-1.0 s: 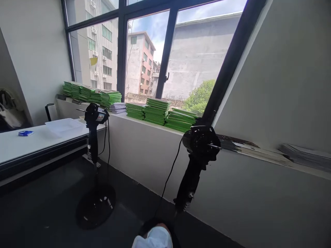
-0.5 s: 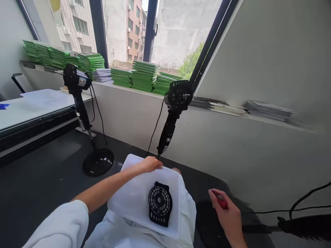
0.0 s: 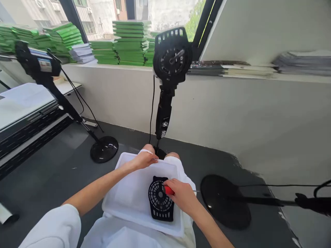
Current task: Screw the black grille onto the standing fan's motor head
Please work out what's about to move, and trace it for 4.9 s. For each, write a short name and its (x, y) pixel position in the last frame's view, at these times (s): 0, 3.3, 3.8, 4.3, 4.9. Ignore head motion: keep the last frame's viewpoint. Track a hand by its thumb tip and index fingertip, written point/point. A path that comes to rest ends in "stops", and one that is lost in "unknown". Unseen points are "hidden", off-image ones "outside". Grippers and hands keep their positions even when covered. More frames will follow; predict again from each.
red-handled screwdriver: (170, 190) hidden hidden (220, 124) (219, 48)
small metal screw: hidden hidden hidden (200, 118) (199, 51)

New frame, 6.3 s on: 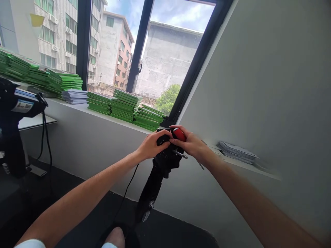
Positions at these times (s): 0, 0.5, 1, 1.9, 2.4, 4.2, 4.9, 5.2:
red-handled screwdriver: (180, 136) (200, 133) (200, 137) (200, 146) (197, 155) (229, 195) (220, 167) (216, 154)
small metal screw: hidden hidden hidden hidden hidden hidden (185, 175) (195, 144)
left hand: (170, 142)/(172, 137) (169, 141)/(172, 139) (168, 142)/(171, 139) (168, 142)/(171, 140) (167, 142)/(170, 141) (175, 143)/(176, 145) (187, 170)/(184, 175) (160, 135)/(163, 129)
right hand: (170, 139)/(169, 128) (185, 129)/(187, 129) unknown

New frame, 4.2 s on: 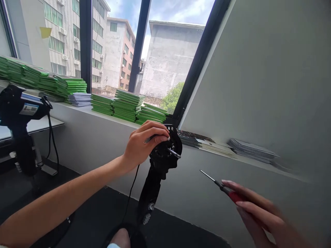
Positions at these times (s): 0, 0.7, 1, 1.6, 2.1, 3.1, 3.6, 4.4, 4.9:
red-handled screwdriver: (234, 196) (220, 163) (214, 148) hidden hidden (203, 129) (180, 115) (175, 118) (184, 132)
small metal screw: hidden (178, 172) (190, 137) hidden hidden hidden hidden hidden hidden
left hand: (168, 137)/(170, 139) (180, 165)/(178, 171) (153, 129)/(157, 124) (163, 131)/(167, 122) (163, 130)/(167, 122) (168, 136)/(168, 134) (168, 136)/(168, 134) (167, 136)/(167, 134) (167, 134)/(169, 130)
right hand: (242, 205)/(232, 193) (185, 171)/(178, 167) (191, 142)/(187, 140) (171, 135)/(169, 138) (170, 133)/(170, 133) (197, 105)/(199, 122) (190, 80)/(193, 115) (192, 83)/(193, 115) (178, 136)/(180, 132)

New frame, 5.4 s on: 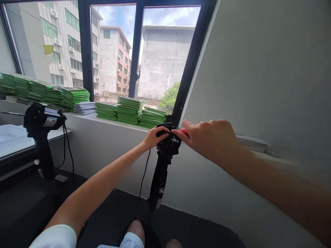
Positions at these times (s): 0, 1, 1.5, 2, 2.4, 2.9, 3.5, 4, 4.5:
red-handled screwdriver: (183, 133) (185, 129) (183, 131) (184, 127) (187, 129) (188, 129) (190, 129) (189, 129) (186, 128)
left hand: (168, 133)/(169, 131) (164, 126)/(166, 124) stops
right hand: (178, 130)/(189, 130) (181, 132)/(184, 124) (181, 134)/(180, 125) (180, 129)/(189, 126) (182, 131)/(189, 127) (181, 130)/(188, 127) (183, 130)/(188, 126) (184, 129)/(191, 127) (181, 130)/(187, 124)

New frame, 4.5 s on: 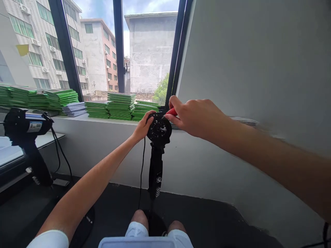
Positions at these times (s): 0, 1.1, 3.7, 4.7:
red-handled screwdriver: (172, 112) (172, 113) (198, 243) outside
left hand: (153, 117)/(155, 113) (152, 116)/(155, 112) outside outside
right hand: (167, 114)/(173, 109) (167, 116)/(171, 110) outside/(199, 240) outside

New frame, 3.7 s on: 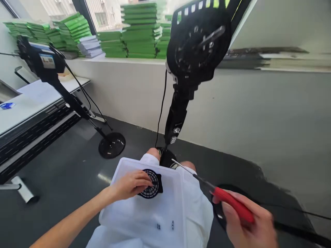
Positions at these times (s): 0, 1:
red-handled screwdriver: (220, 194) (207, 220)
black round plastic grille: (149, 184) (143, 181)
left hand: (146, 185)/(153, 186) (151, 212)/(148, 215)
right hand: (217, 197)/(222, 191) (208, 226)/(214, 221)

